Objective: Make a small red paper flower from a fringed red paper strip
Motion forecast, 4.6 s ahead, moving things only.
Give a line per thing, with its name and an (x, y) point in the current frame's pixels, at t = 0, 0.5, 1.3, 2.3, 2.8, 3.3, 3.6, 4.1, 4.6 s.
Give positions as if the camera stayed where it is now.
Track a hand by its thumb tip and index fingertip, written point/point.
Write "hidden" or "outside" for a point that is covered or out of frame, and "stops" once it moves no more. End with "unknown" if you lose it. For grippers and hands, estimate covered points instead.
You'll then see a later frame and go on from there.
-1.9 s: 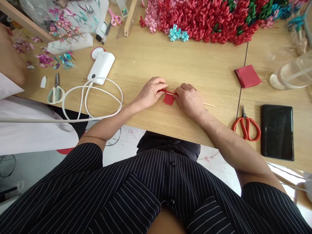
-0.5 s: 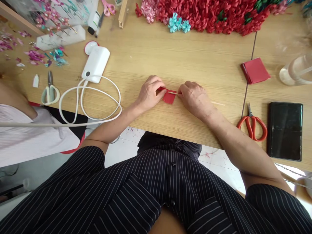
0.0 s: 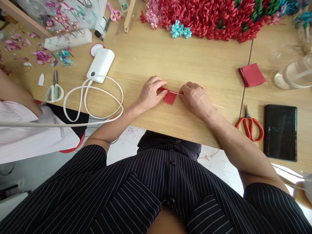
thin wooden stick: (196, 99) (189, 106) (188, 106) (187, 106) (188, 104) (189, 103) stops
left hand: (163, 89)/(165, 86) (161, 104)/(163, 104) (162, 99)/(164, 100) (164, 99)/(164, 103) (164, 96)/(167, 95) (166, 95)/(166, 98) (165, 95)/(167, 95) (166, 94)/(168, 94) (166, 94)/(168, 93)
right hand: (182, 92)/(180, 94) (174, 98)/(173, 101) (172, 99)/(172, 102) (170, 92)/(168, 95) (172, 97)/(172, 100) (175, 95)/(173, 99) (175, 95)/(174, 99) (176, 90)/(173, 95) (176, 90)/(174, 94)

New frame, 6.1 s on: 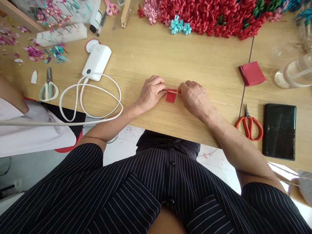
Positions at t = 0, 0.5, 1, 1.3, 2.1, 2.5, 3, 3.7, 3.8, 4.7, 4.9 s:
left hand: (167, 89)/(166, 92) (165, 90)/(167, 88) (164, 89)/(168, 89) (164, 89)/(168, 89) (163, 103)/(164, 105) (162, 104)/(166, 102) (162, 98)/(166, 98) (162, 96)/(164, 98) (163, 96)/(165, 98) (165, 99)/(164, 103) (165, 99)/(165, 102)
right hand: (183, 90)/(178, 92) (182, 91)/(179, 94) (181, 93)/(179, 96) (181, 92)/(179, 95) (178, 95)/(175, 98) (177, 96)/(174, 99) (176, 98)/(174, 100) (176, 97)/(173, 99) (176, 97)/(174, 100) (171, 91)/(170, 94) (172, 92)/(169, 94)

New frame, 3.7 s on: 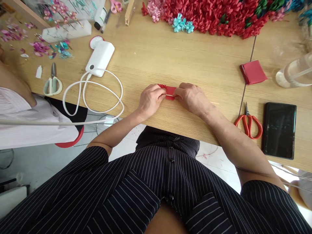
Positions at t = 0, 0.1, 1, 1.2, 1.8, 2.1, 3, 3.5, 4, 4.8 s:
left hand: (163, 93)/(165, 95) (164, 93)/(166, 96) (165, 96)/(165, 100) (165, 95)/(166, 99) (164, 95)/(167, 95) (166, 93)/(169, 94) (166, 93)/(169, 91) (167, 92)/(169, 90) (167, 92)/(169, 90) (166, 88)/(166, 90)
right hand: (177, 94)/(174, 97) (177, 94)/(174, 97) (172, 88)/(171, 92) (173, 89)/(170, 92) (174, 93)/(172, 97) (173, 92)/(172, 95) (176, 86)/(173, 90) (177, 86)/(173, 90) (176, 88)/(175, 92) (178, 88)/(178, 91)

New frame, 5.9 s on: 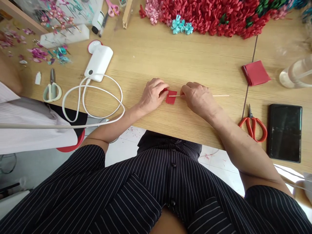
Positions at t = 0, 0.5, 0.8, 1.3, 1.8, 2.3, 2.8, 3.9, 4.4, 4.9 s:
thin wooden stick: (199, 96) (198, 95) (198, 95) (198, 95) (192, 101) (193, 102) (193, 101) (195, 102) (193, 104) (192, 106)
left hand: (166, 91)/(169, 89) (165, 90)/(168, 88) (164, 90)/(167, 90) (163, 90)/(167, 88) (163, 105)/(166, 105) (162, 102)/(167, 100) (161, 101)/(162, 103) (164, 105)/(167, 104) (163, 102)/(167, 101) (164, 100)/(166, 101)
right hand: (185, 92)/(181, 95) (185, 92)/(181, 94) (186, 92)/(181, 94) (185, 92)/(181, 94) (178, 96)/(176, 99) (179, 98)/(176, 100) (179, 97)/(176, 99) (180, 97)/(177, 100) (178, 99)/(176, 102) (175, 96)/(173, 99)

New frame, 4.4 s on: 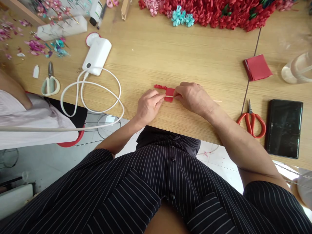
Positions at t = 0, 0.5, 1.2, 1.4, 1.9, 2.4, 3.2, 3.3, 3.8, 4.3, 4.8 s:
right hand: (178, 94)/(176, 97) (175, 91)/(173, 94) (171, 91)/(169, 92) (170, 91)/(169, 93) (171, 92)/(169, 93) (171, 92)/(169, 93) (170, 91)/(169, 92) (171, 91)/(169, 92) (173, 95)/(172, 97) (174, 93)/(173, 97) (174, 92)/(174, 95)

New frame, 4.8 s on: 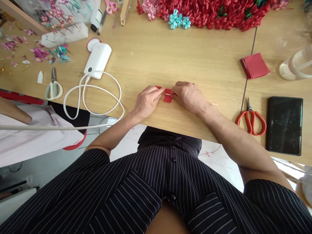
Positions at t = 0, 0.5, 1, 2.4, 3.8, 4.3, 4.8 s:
left hand: (162, 93)/(166, 92) (166, 94)/(168, 94) (166, 93)/(169, 93) (163, 91)/(165, 90) (160, 102)/(164, 102) (160, 99)/(164, 99) (162, 96)/(164, 97)

